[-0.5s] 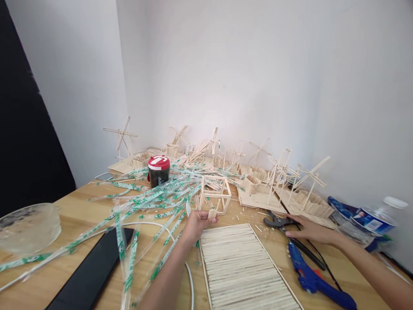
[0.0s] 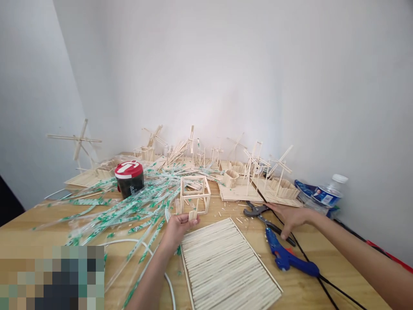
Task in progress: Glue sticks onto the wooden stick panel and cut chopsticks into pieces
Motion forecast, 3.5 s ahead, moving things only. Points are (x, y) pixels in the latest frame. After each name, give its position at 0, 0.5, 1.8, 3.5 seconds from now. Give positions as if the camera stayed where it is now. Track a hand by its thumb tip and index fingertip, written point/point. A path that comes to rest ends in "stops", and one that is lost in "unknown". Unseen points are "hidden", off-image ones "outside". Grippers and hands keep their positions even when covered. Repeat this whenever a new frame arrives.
black cutting pliers: (266, 215) (261, 208) (204, 214) (306, 217)
right hand: (282, 229)/(266, 204) (276, 216)/(261, 207) (215, 215)/(211, 209) (300, 218)/(309, 220)

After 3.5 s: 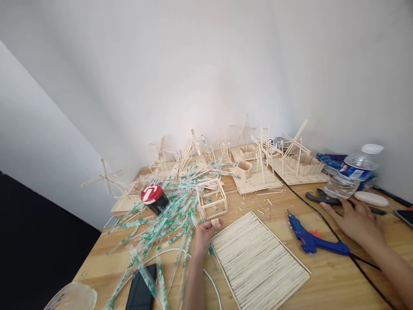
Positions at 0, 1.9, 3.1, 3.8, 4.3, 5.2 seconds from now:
black cutting pliers: (330, 201) (322, 202) (324, 206) stops
pair of wooden chopsticks: hidden hidden hidden (257, 178) (245, 193) (221, 216)
clear and green chopstick wrapper: hidden hidden hidden (256, 203) (258, 214) (260, 229)
right hand: (324, 200)/(337, 197) (321, 198)/(329, 197) (228, 171)/(229, 168) (252, 173)/(265, 189) (237, 184)/(238, 185) (232, 223)/(230, 229)

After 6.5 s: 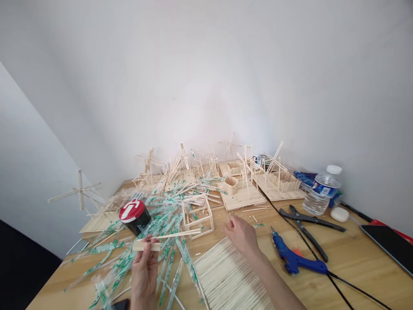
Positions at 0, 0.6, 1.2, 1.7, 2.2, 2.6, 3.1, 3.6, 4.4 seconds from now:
bundle of short wooden stick pieces: (146, 246) (168, 241) (181, 244) (182, 243) (177, 243) (142, 249) (145, 251) (151, 246) (176, 242)
pair of wooden chopsticks: (173, 235) (186, 238) (187, 239) (186, 237) (184, 238) (151, 240) (154, 241) (158, 239) (179, 234)
bunch of empty green-printed wrappers: (188, 263) (188, 263) (188, 263) (188, 263) (188, 263) (184, 272) (160, 288) (155, 294) outside
left hand: (151, 240)/(147, 239) (172, 238)/(170, 234) (184, 240)/(183, 235) (186, 240)/(187, 235) (180, 241)/(179, 236) (146, 242)/(140, 241) (147, 248)/(144, 242) (153, 244)/(154, 237) (184, 245)/(184, 238)
right hand: (226, 223)/(226, 226) (206, 239)/(202, 246) (203, 255)/(202, 259) (202, 255)/(200, 256) (198, 257)/(198, 251) (187, 295)/(186, 267) (174, 279)/(167, 277) (152, 286)/(144, 276) (191, 252)/(186, 251)

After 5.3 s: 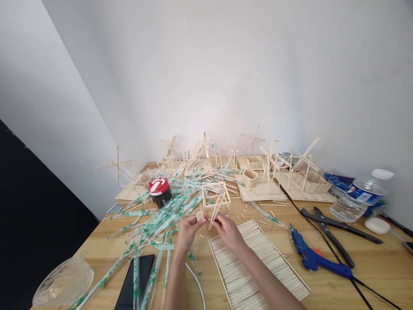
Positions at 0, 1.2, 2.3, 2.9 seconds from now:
bundle of short wooden stick pieces: (200, 216) (213, 221) (214, 225) (214, 225)
left hand: (205, 217)/(206, 217) (216, 221)/(217, 223) (220, 226)/(221, 226) (221, 226)/(222, 227)

